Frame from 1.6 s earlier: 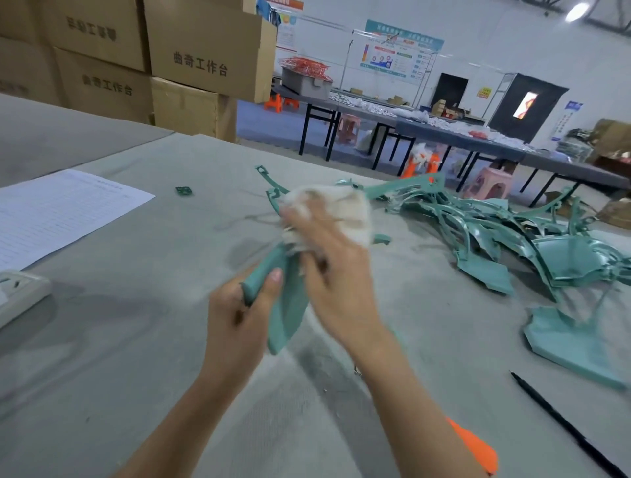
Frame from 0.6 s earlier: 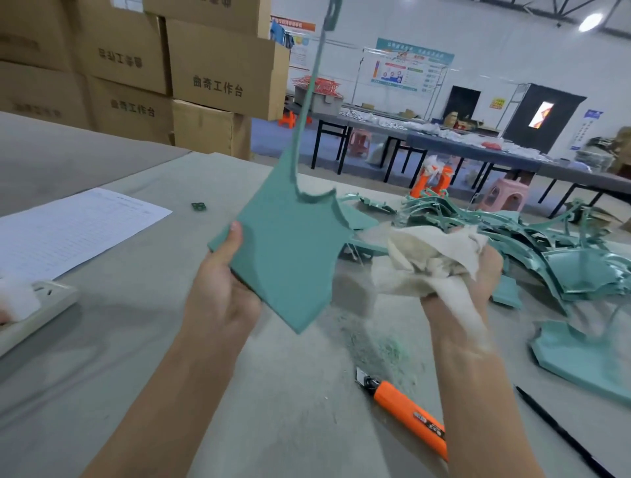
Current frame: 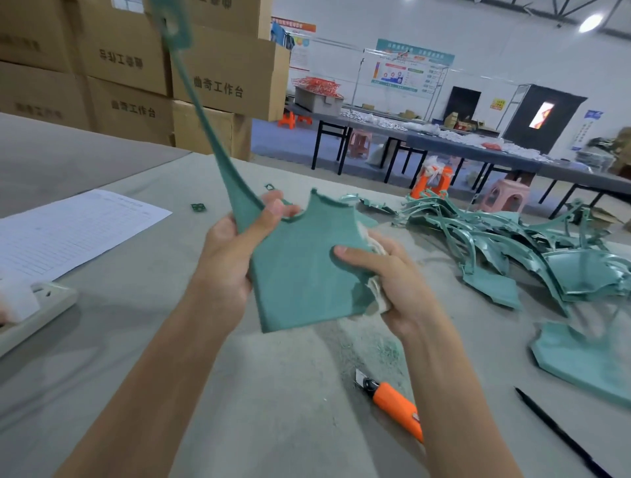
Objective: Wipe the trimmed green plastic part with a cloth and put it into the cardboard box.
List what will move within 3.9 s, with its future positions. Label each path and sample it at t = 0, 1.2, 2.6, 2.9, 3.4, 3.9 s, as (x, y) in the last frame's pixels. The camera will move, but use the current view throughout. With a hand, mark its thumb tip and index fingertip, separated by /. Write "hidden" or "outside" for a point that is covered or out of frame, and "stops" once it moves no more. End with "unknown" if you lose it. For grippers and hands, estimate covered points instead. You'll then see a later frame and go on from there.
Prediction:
green plastic part with long arm: (304, 261) (303, 302) (310, 266) (297, 219) (298, 246) (315, 245)
white cloth: (376, 281) (389, 293) (429, 248) (307, 232) (389, 265) (407, 282)
left hand: (284, 206)/(288, 202) (276, 232)/(292, 241) (280, 201)/(285, 218) (252, 186)/(278, 190) (234, 185)/(253, 210) (254, 173)/(272, 200)
right hand: (329, 254)/(327, 243) (339, 266)/(347, 277) (462, 189)/(453, 228) (268, 268)/(256, 225) (402, 201)/(361, 222) (404, 214)/(408, 238)

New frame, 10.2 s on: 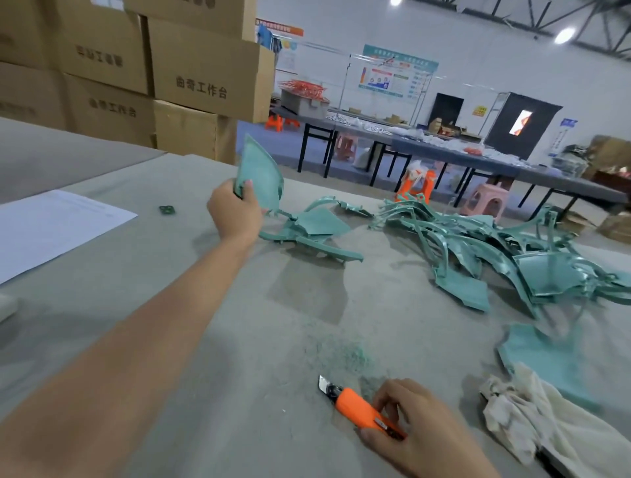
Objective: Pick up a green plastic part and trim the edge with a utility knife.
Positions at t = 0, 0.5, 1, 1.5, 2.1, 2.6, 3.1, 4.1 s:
orange utility knife: (367, 416) (442, 345) (363, 325) (330, 332) (324, 341) (335, 329) (363, 307) (416, 319)
green plastic part with long arm: (260, 177) (245, 245) (278, 279) (286, 267) (285, 272) (292, 277) (313, 291) (340, 365)
left hand: (245, 180)/(250, 196) (255, 292)/(252, 259) (267, 288)/(276, 276) (258, 304)/(246, 339) (253, 327)/(252, 318) (265, 332)/(269, 312) (287, 339)/(261, 322) (325, 413)/(341, 334)
right hand: (359, 434)/(373, 411) (425, 335)/(422, 340) (332, 298)/(322, 318) (292, 338)/(286, 331) (274, 345)/(269, 346) (293, 330)/(288, 335) (338, 303)/(329, 312) (364, 311)/(373, 332)

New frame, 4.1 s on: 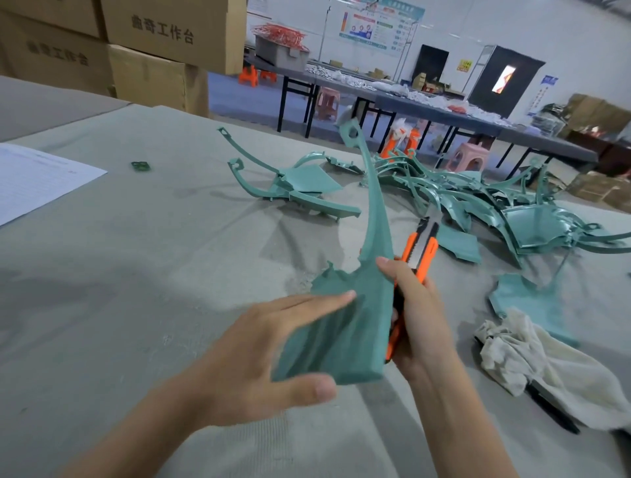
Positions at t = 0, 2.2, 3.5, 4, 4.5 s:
orange utility knife: (414, 274) (284, 319) (296, 320) (297, 321) (306, 314)
green plastic part with long arm: (345, 320) (237, 344) (234, 329) (229, 334) (235, 340)
left hand: (345, 367)/(352, 288) (252, 247)/(265, 280) (251, 237)/(247, 296) (254, 240)/(257, 295) (263, 245)/(267, 306)
right hand: (373, 265)/(384, 285) (258, 320)/(301, 346) (270, 323)/(303, 350) (271, 322)/(306, 350) (282, 310)/(314, 343)

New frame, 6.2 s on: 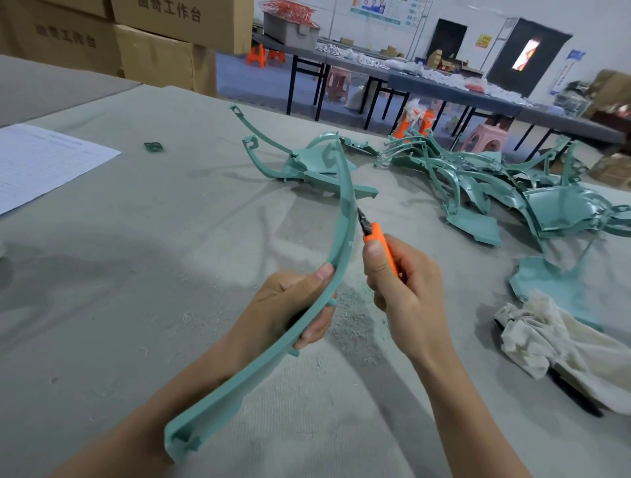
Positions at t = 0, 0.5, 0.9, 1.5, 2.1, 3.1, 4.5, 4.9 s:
orange utility knife: (380, 251) (393, 262) (363, 288) (394, 273) (390, 271) (388, 280) (458, 263) (467, 269)
green plastic part with long arm: (291, 340) (291, 346) (283, 348) (299, 370) (299, 371) (289, 359) (335, 294) (335, 273)
left hand: (347, 268)/(318, 334) (320, 246)/(297, 310) (311, 248)/(293, 308) (333, 276)/(290, 317) (331, 274)/(286, 317) (325, 260)/(299, 306) (296, 247)/(303, 256) (306, 252)/(313, 239)
right hand: (369, 236)/(379, 281) (390, 228)/(371, 267) (319, 291)/(334, 290) (358, 250)/(354, 258) (357, 255)/(363, 277) (349, 264)/(349, 280) (430, 238)/(425, 250) (441, 234)/(441, 243)

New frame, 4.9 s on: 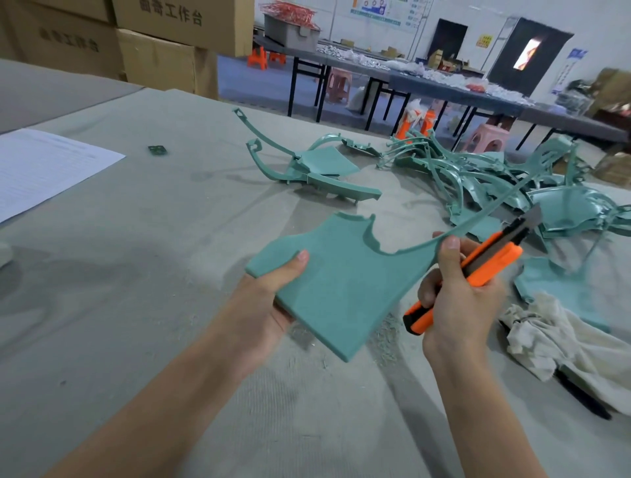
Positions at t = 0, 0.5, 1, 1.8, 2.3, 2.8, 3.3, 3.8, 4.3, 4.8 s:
orange utility knife: (473, 271) (353, 269) (347, 282) (353, 275) (368, 266) (372, 264) (385, 285) (410, 282) (404, 280) (397, 283)
green plastic part with long arm: (340, 276) (294, 237) (291, 230) (297, 253) (307, 257) (297, 243) (322, 253) (326, 254) (312, 244) (333, 249)
left hand: (312, 255)/(319, 242) (286, 242)/(290, 222) (274, 259)/(283, 224) (271, 284)/(290, 237) (278, 288)/(295, 240) (277, 274)/(295, 232) (308, 277)/(326, 251) (314, 271)/(328, 253) (286, 262)/(312, 240) (319, 268)/(300, 199)
right hand: (446, 236)/(446, 246) (361, 258)/(333, 283) (337, 273)/(331, 299) (343, 269)/(349, 300) (356, 256)/(359, 275) (368, 252)/(361, 280) (335, 280)/(361, 289) (387, 240)/(388, 282) (368, 259)/(362, 261) (353, 265)/(383, 293)

